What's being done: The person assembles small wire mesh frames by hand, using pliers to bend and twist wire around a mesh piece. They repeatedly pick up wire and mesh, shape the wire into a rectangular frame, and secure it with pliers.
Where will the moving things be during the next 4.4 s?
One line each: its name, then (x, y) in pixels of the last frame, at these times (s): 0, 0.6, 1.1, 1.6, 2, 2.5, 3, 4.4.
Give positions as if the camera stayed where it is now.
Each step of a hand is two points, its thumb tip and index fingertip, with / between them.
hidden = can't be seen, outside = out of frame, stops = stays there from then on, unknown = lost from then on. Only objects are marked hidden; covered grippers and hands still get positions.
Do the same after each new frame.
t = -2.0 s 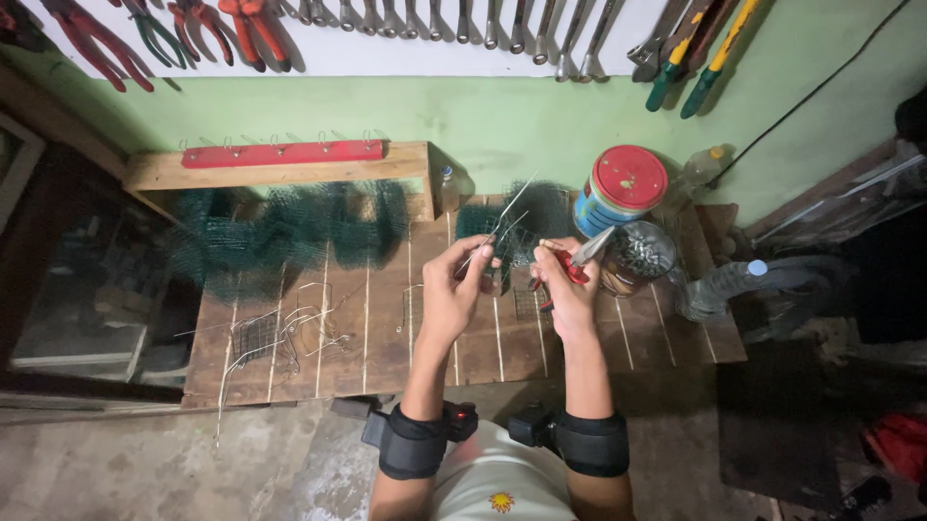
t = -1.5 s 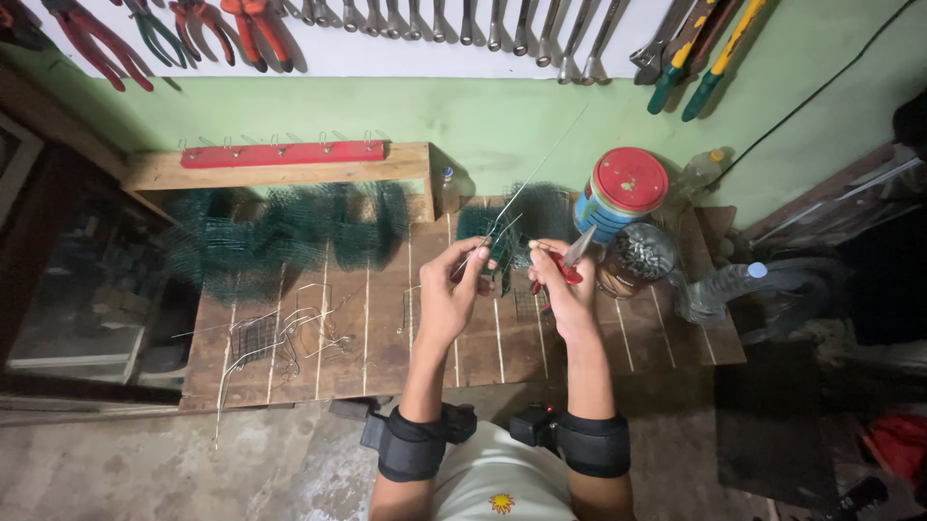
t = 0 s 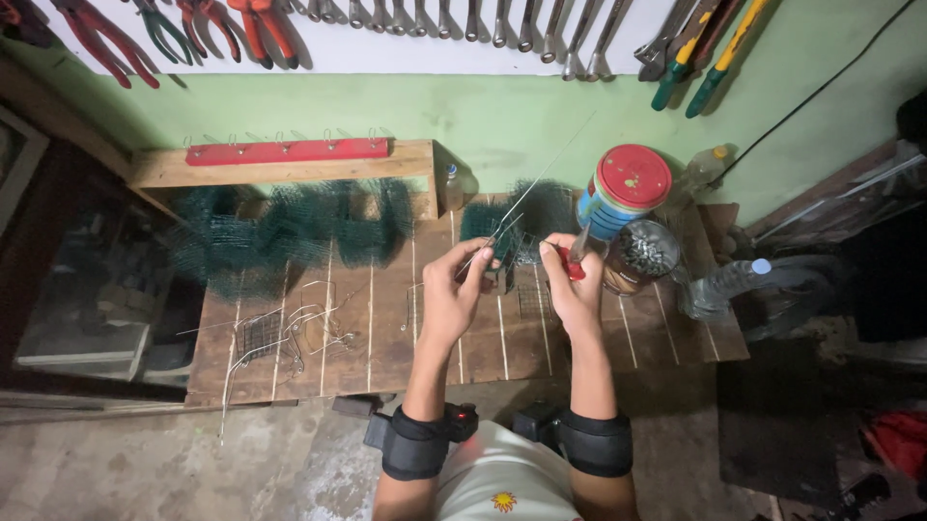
red-handled needle-nose pliers: (575, 260) (577, 263) (586, 265) (586, 263) (585, 265) (601, 267) (595, 265) (570, 268)
bent wire frame with mesh piece: (510, 243) (509, 244) (516, 246) (524, 246) (531, 247) (519, 245) (512, 244) (508, 250)
left hand: (489, 252)/(492, 240) (485, 253)/(487, 243) (494, 256)/(498, 247) (503, 257)/(507, 249) (512, 259)/(517, 252) (499, 254)/(504, 245) (492, 253)/(497, 245) (486, 257)/(491, 249)
right hand: (546, 248)/(548, 243) (543, 251)/(543, 247) (551, 259)/(551, 257) (555, 260)/(560, 257) (561, 259)/(569, 255) (566, 251)/(564, 243) (567, 249)/(561, 236) (546, 257)/(541, 253)

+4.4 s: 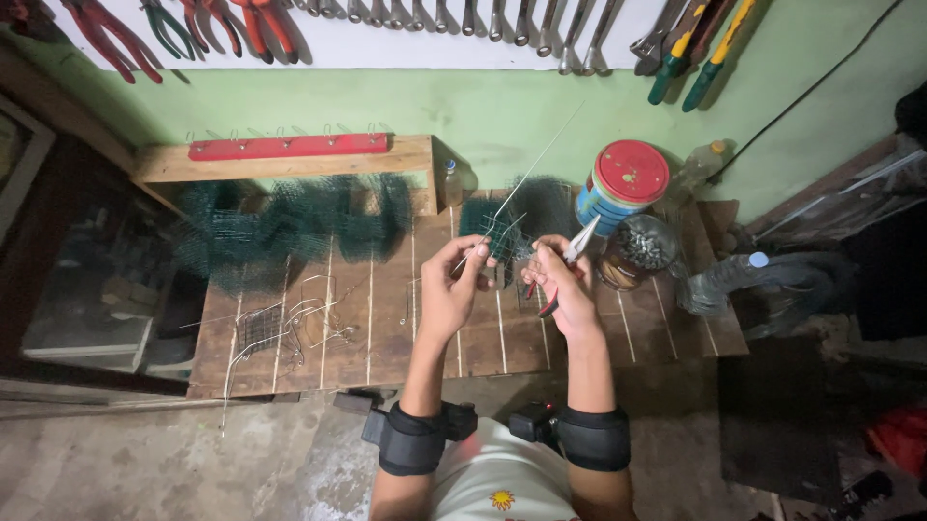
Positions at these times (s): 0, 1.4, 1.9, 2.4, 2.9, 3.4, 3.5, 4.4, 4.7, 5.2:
red-handled needle-nose pliers: (568, 260) (593, 258) (620, 241) (634, 225) (652, 242) (660, 257) (665, 258) (666, 256) (662, 256) (660, 252)
bent wire frame with mesh piece: (505, 242) (529, 237) (547, 217) (542, 217) (589, 236) (610, 258) (613, 263) (608, 265) stops
left hand: (484, 248)/(489, 241) (508, 246)/(513, 238) (525, 224)/(530, 220) (515, 200)/(524, 194) (564, 224)/(574, 213) (595, 255)/(608, 240) (591, 256)/(604, 241) (591, 262)/(587, 244) (588, 259)/(584, 249) (587, 249)/(582, 243)
right hand: (544, 250)/(539, 246) (559, 244)/(561, 241) (585, 234)/(587, 229) (613, 216)/(609, 212) (625, 239)/(617, 235) (631, 256)/(627, 247) stops

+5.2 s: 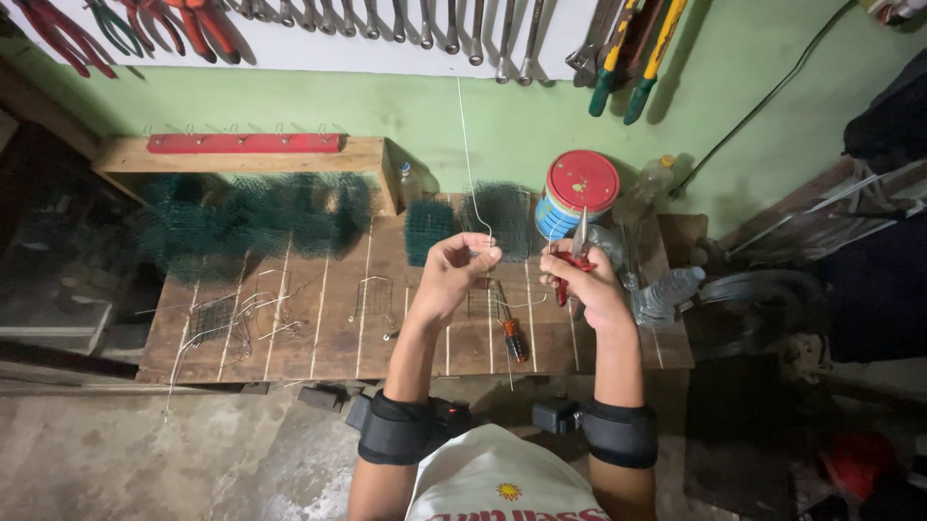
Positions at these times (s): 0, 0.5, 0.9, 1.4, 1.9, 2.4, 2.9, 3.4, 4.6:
red-handled needle-nose pliers: (577, 258) (574, 259) (572, 259) (576, 257) (577, 253) (621, 235) (593, 244) (591, 245) (566, 256)
bent wire frame with mesh piece: (517, 265) (515, 263) (519, 259) (517, 225) (515, 219) (504, 222) stops
left hand: (496, 253)/(493, 246) (493, 252)/(492, 244) (494, 242)/(502, 235) (532, 257)/(483, 199) (529, 250)/(520, 210) (516, 248)/(505, 206) (508, 247)/(495, 204) stops
right hand: (548, 261)/(550, 252) (543, 261)/(547, 254) (540, 257)/(541, 251) (549, 239)/(551, 235) (549, 238)/(550, 235) (586, 224)/(588, 217) (558, 241)/(559, 226) (558, 239)/(555, 222) (563, 250)/(548, 227)

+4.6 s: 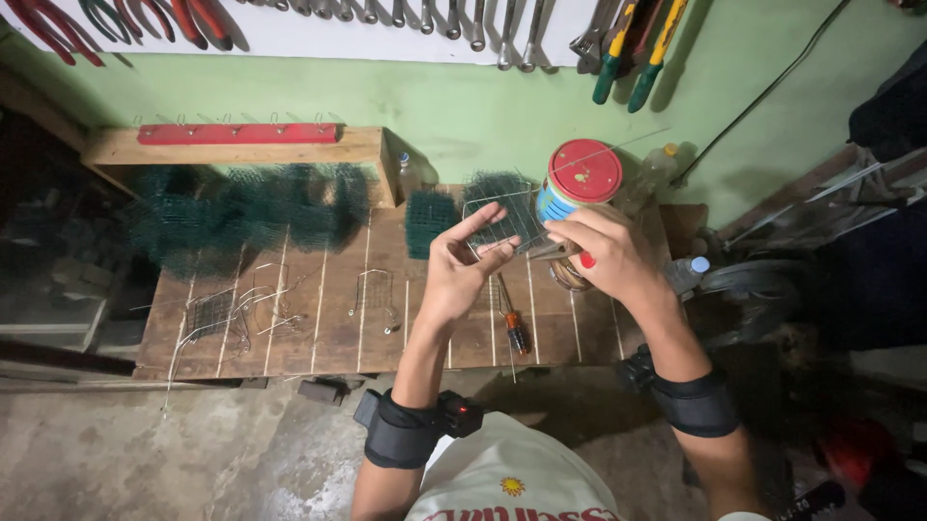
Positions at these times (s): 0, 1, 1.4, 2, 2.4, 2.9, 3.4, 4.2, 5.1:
red-handled needle-nose pliers: (568, 252) (564, 263) (604, 246) (614, 258) (614, 261) (611, 261) (610, 262) (600, 268) (564, 259)
bent wire frame with mesh piece: (503, 224) (502, 231) (506, 227) (520, 235) (521, 236) (518, 237) (522, 240) (514, 236) (504, 232)
left hand: (507, 248)/(496, 204) (508, 254)/(498, 211) (512, 251)/(501, 210) (527, 259)/(523, 219) (530, 261)/(523, 222) (527, 264)/(518, 222) (531, 266)/(522, 224) (520, 261)/(508, 224) (510, 256)/(498, 219)
right hand: (565, 246)/(549, 222) (568, 250)/(555, 231) (568, 246)/(578, 217) (580, 251)/(588, 247) (583, 250)/(594, 248) (574, 255)/(583, 248) (578, 257)/(597, 251) (572, 253)/(570, 246) (561, 262)/(549, 266)

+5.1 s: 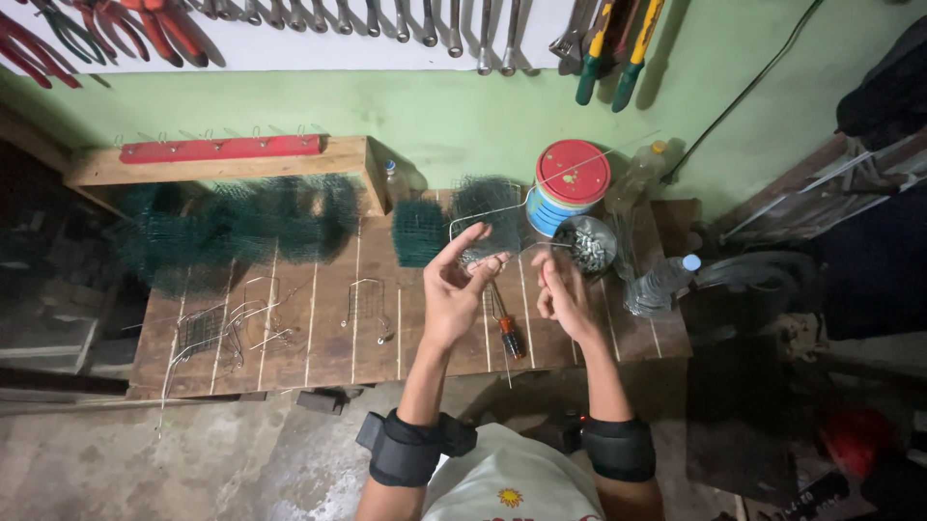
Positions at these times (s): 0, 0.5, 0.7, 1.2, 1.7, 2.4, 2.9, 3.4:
right hand: (548, 264)/(536, 268) (537, 255)/(533, 242) (536, 255)/(532, 244) (533, 256)/(532, 246) (535, 259)/(536, 257) (539, 260)/(545, 258) (536, 263)/(551, 245) (526, 261)/(542, 250)

